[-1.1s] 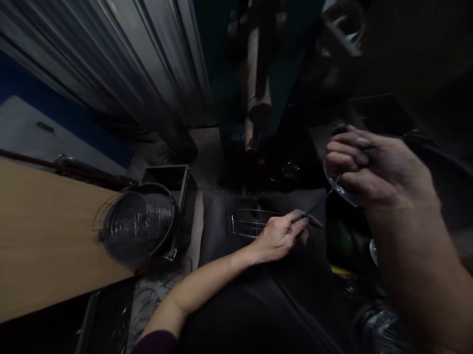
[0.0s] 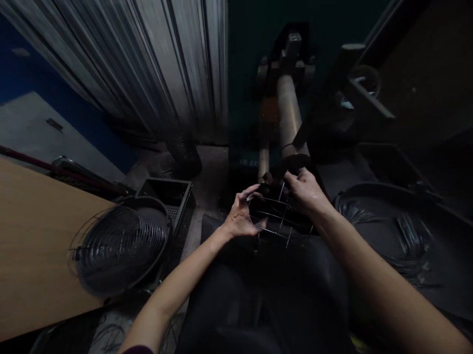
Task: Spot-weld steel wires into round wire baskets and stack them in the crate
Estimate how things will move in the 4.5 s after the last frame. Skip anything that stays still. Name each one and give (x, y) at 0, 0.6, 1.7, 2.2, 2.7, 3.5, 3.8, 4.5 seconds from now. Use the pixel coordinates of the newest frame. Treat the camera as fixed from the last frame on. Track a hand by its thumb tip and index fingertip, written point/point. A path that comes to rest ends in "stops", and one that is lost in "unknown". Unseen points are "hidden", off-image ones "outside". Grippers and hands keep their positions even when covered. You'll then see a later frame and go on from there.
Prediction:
round wire basket: (273, 216) (275, 203) (270, 209) (270, 209) (270, 209) (270, 207) (265, 203) (271, 219)
U-shaped steel wire: (279, 185) (273, 178) (281, 181) (281, 181) (281, 181) (276, 188) (264, 188) (278, 187)
U-shaped steel wire: hidden hidden (381, 236) (383, 240) (385, 246) (283, 187) (270, 188) (291, 191)
left hand: (266, 221)/(255, 187) (262, 208)/(253, 176) (229, 216)/(215, 192) (297, 277)/(303, 262) (369, 266)/(370, 265) (253, 201)/(241, 175) (248, 198)/(236, 175) (249, 210)/(245, 186)
right hand: (276, 168)/(284, 169) (275, 163)/(282, 167) (369, 219)/(376, 221) unknown

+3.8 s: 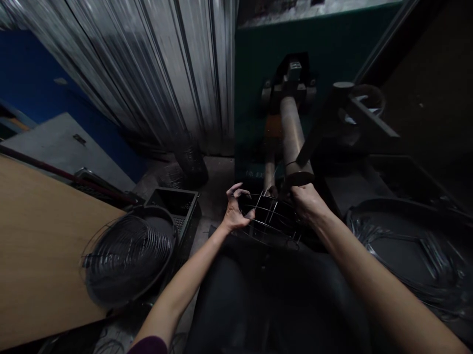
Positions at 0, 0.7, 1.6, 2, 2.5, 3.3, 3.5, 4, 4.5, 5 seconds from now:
round wire basket: (272, 216) (278, 234) (275, 292) (277, 290) (277, 293) (281, 267) (278, 232) (280, 216) (280, 214) (275, 216)
U-shaped steel wire: (271, 202) (285, 201) (282, 220) (288, 219) (296, 235) (290, 227) (292, 199) (287, 198) (285, 195) (283, 192)
U-shaped steel wire: (276, 202) (298, 205) (288, 223) (297, 224) (299, 240) (297, 229) (303, 199) (293, 200) (293, 198) (293, 196)
left hand: (254, 210)/(243, 188) (256, 223)/(252, 199) (307, 237)/(321, 244) (307, 249)/(312, 252) (270, 284)/(277, 263) (267, 275)/(270, 232) (266, 239)/(263, 207) (269, 220)/(261, 191) (267, 216)/(259, 186) (262, 214)/(251, 187)
right hand: (279, 178)/(286, 184) (295, 171)/(301, 175) (285, 204)/(276, 197) (300, 229)/(295, 211) (269, 287)/(274, 285) (277, 233)/(285, 232) (286, 198)/(290, 199) (282, 179)/(288, 183) (280, 179)/(287, 184) (286, 179)/(297, 187)

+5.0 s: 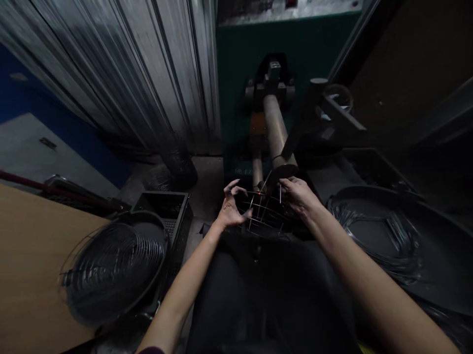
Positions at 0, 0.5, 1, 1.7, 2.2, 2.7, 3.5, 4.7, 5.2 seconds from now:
round wire basket: (265, 210) (259, 209) (262, 209) (262, 266) outside outside outside (285, 329) (286, 328)
U-shaped steel wire: (271, 187) hidden hidden (274, 234) (285, 252) (280, 250) (269, 236) (268, 194) (268, 194)
U-shaped steel wire: (280, 190) hidden hidden (277, 235) (289, 254) (282, 251) (271, 239) (271, 195) (270, 195)
right hand: (273, 174)/(283, 181) (265, 170)/(274, 174) (267, 171)/(276, 172) (287, 284)/(278, 283) (326, 289)/(311, 277) (307, 273)/(300, 264) (290, 249)/(281, 238) (289, 206)/(280, 194) (287, 203)/(282, 198)

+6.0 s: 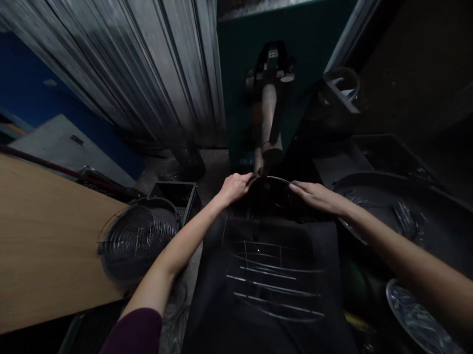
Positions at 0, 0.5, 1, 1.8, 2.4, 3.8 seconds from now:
round wire basket: (275, 280) (257, 248) (244, 251) (236, 207) (232, 200) (234, 195)
U-shaped steel wire: (273, 177) (275, 165) (278, 183) (265, 187) (262, 184) (257, 171)
U-shaped steel wire: (276, 178) (278, 167) (279, 185) (266, 195) (264, 192) (260, 181)
short steel wire piece: hidden hidden hidden hidden (270, 187) (275, 195)
left hand: (255, 179)/(254, 178) (212, 230)/(225, 245) (206, 220)/(216, 219) (218, 196)/(223, 198) (216, 193)/(222, 196) (213, 181)/(220, 185)
right hand: (287, 187)/(287, 194) (311, 192)/(305, 191) (324, 236)/(312, 232) (427, 304)/(436, 312) (270, 188)/(272, 191) (274, 189)/(280, 191)

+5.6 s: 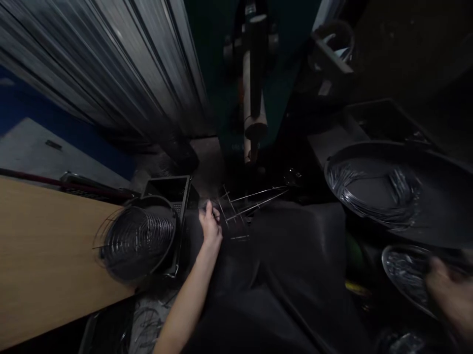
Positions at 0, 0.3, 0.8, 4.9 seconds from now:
round wire basket: (234, 212) (218, 193) (219, 189) hidden
U-shaped steel wire: (262, 192) (250, 171) (248, 169) hidden
U-shaped steel wire: (265, 201) (253, 180) (250, 177) hidden
short steel wire piece: hidden (276, 189) (256, 169) hidden
round wire basket: (126, 238) (126, 238) (126, 238) (107, 220)
left hand: (209, 200)/(210, 208) (198, 185)/(196, 187) (198, 184)/(199, 190) (50, 236)/(74, 236)
right hand: (402, 249)/(420, 257) (280, 187)/(283, 190) (256, 170)/(263, 172) unknown

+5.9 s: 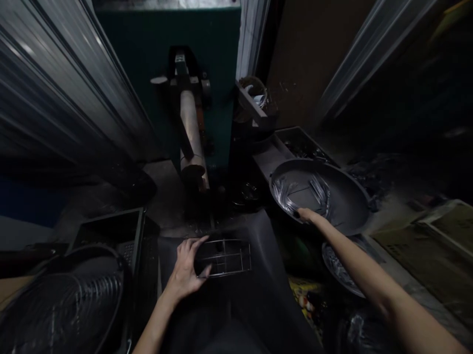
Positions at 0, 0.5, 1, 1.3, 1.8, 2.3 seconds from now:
round wire basket: (224, 257) (227, 254) (227, 254) (232, 249) (233, 227) (227, 209)
U-shaped steel wire: (291, 206) (311, 190) (274, 245) (230, 222) (212, 198) (203, 193)
left hand: (207, 263)/(205, 237) (227, 259)/(231, 238) (268, 265)/(281, 266) (226, 266)/(224, 244) (208, 241)/(190, 213) (201, 221)/(182, 196)
right hand: (295, 215)/(294, 214) (313, 189)/(313, 190) (268, 182)/(291, 193) (223, 225)/(227, 228) (204, 194)/(211, 190) (195, 178)/(203, 177)

